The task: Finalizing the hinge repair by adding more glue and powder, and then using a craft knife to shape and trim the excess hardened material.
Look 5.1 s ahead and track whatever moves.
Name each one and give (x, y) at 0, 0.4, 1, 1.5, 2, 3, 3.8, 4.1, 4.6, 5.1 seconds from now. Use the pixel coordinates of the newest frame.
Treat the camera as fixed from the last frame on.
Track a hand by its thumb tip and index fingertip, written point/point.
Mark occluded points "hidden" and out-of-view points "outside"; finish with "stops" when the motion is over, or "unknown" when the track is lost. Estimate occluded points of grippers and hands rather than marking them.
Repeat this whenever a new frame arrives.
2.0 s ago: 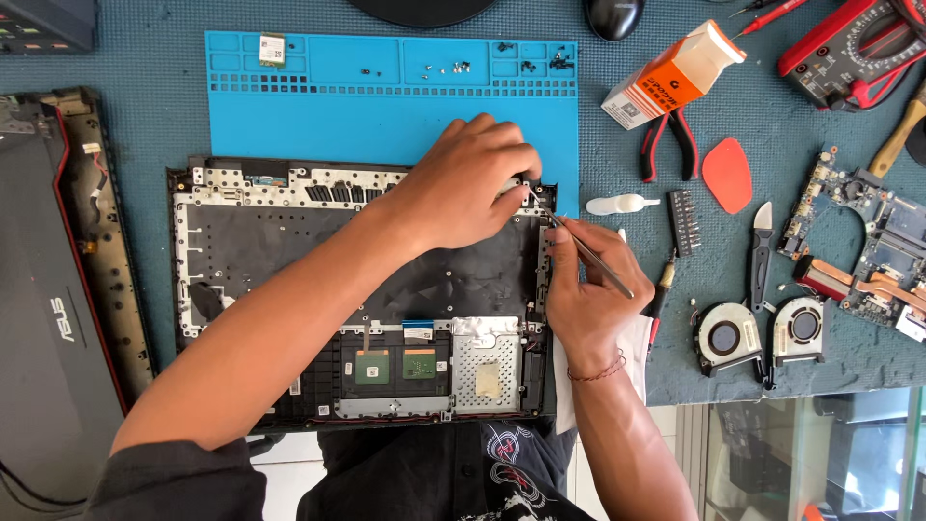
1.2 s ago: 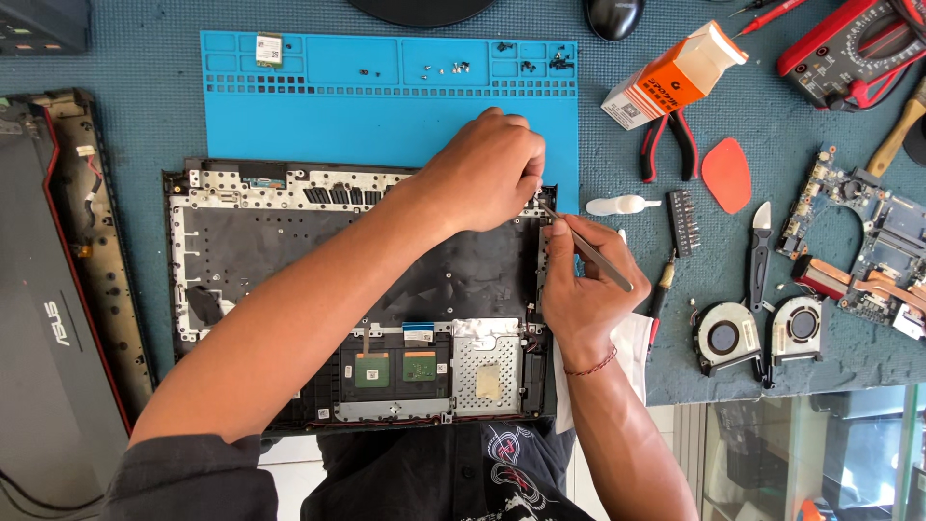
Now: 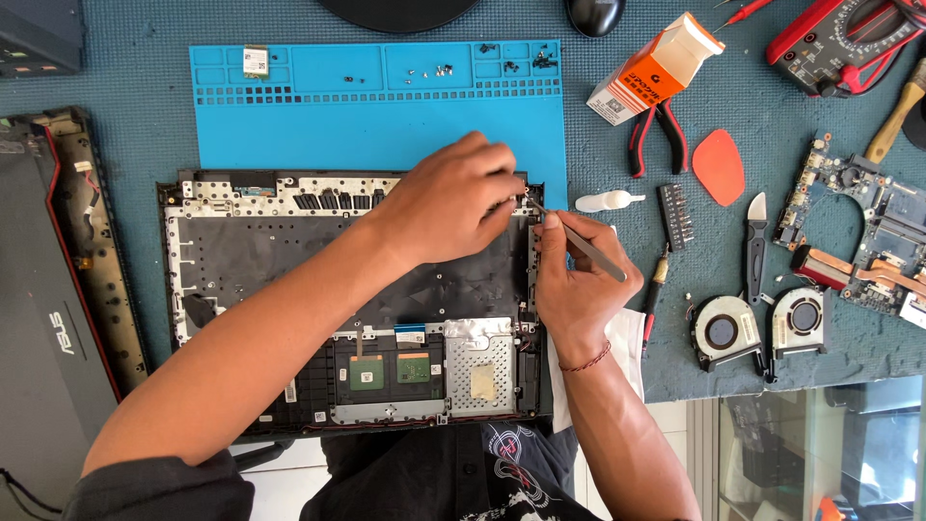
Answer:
left hand: (514, 200)/(505, 201) (515, 185)/(507, 193) (498, 184)/(498, 184) (516, 234)/(526, 199) (518, 235)/(525, 197) (514, 234)/(521, 198) (506, 244)/(522, 197) stops

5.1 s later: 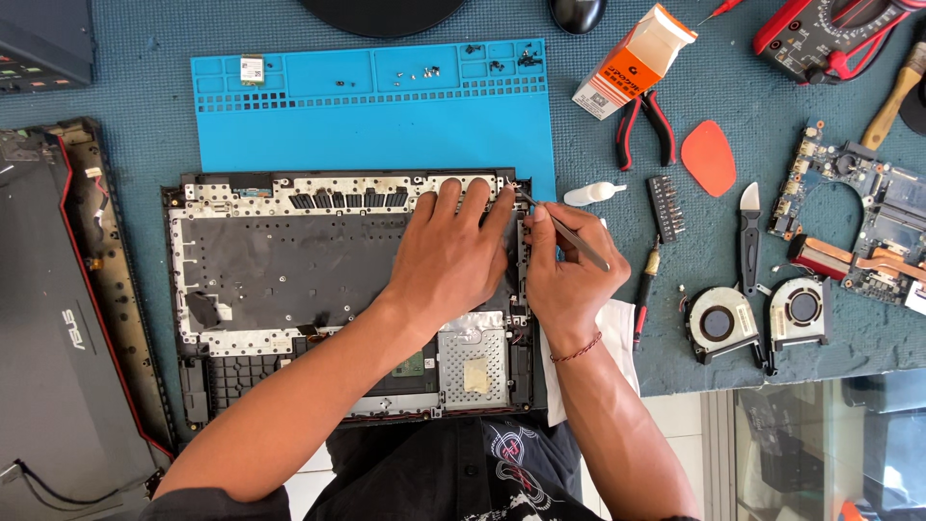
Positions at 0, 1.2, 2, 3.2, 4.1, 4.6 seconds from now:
metal tweezers: (566, 232) (567, 233) (558, 238) (555, 248) (554, 240) (557, 238)
left hand: (495, 238)/(508, 194) (496, 240)/(508, 194) (496, 239)/(506, 196) (496, 240)/(507, 195) (498, 240)/(512, 195) (506, 255)/(513, 196)
right hand: (544, 207)/(548, 211) (544, 209)/(551, 209) (536, 213)/(544, 210) (527, 218)/(531, 224) (530, 212)/(536, 218) (532, 210)/(539, 216)

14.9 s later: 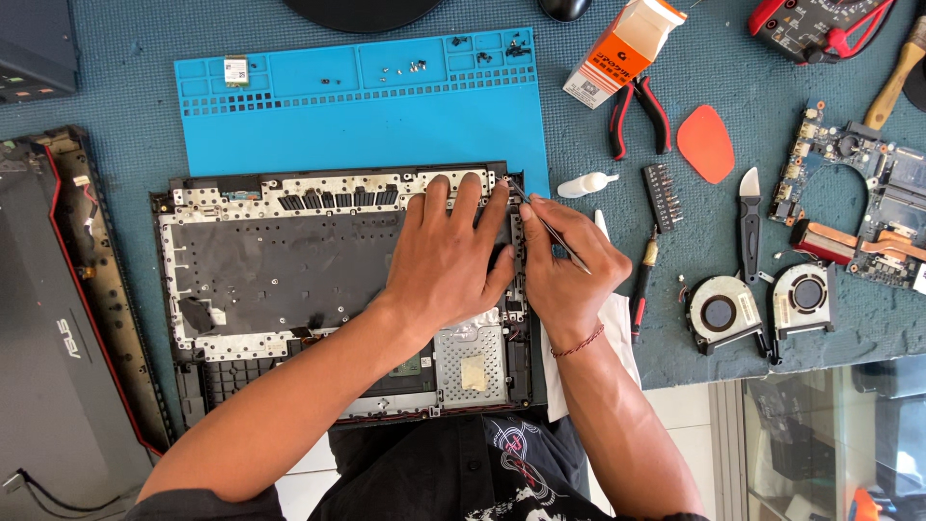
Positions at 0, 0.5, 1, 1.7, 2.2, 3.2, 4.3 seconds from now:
metal tweezers: (550, 229) (550, 228) (550, 228) (543, 240) (539, 240) (622, 253) (555, 232)
white conical glue cap: (599, 221) (599, 221) (599, 221) (605, 227) (621, 219) stops
white tissue: (616, 331) (616, 331) (616, 331) (616, 331) (616, 331) (569, 362) (560, 364)
right hand: (523, 202)/(530, 204) (522, 201)/(533, 205) (521, 201)/(531, 205) (518, 216)/(525, 216) (517, 216)/(517, 219) (572, 226)/(590, 224) (522, 206)/(532, 208)

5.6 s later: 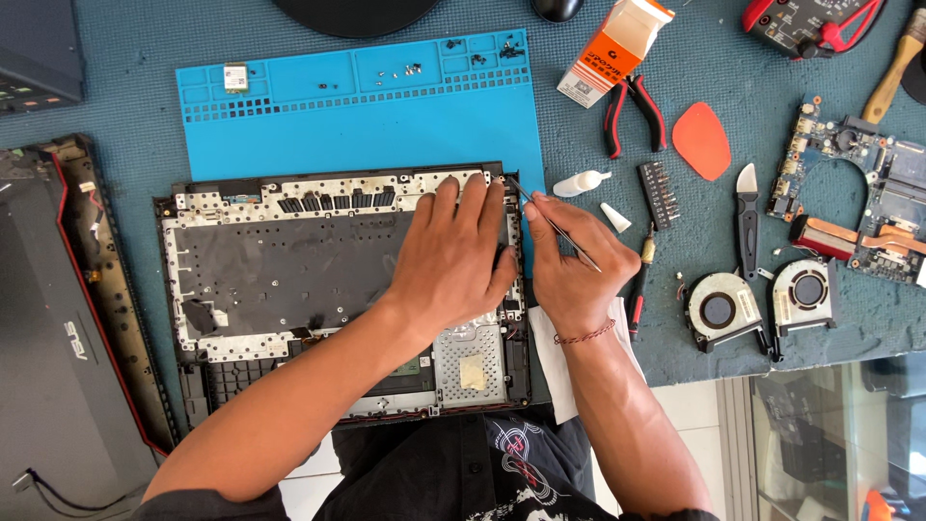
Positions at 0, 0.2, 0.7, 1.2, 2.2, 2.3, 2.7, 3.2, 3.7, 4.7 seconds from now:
left hand: (509, 256)/(497, 190) (508, 258)/(496, 189) (510, 258)/(496, 189) (509, 257)/(496, 188) (507, 257)/(497, 190) (509, 259)/(499, 192) (509, 253)/(501, 190) (503, 255)/(499, 192) (502, 255)/(498, 192) (581, 194)/(580, 158)

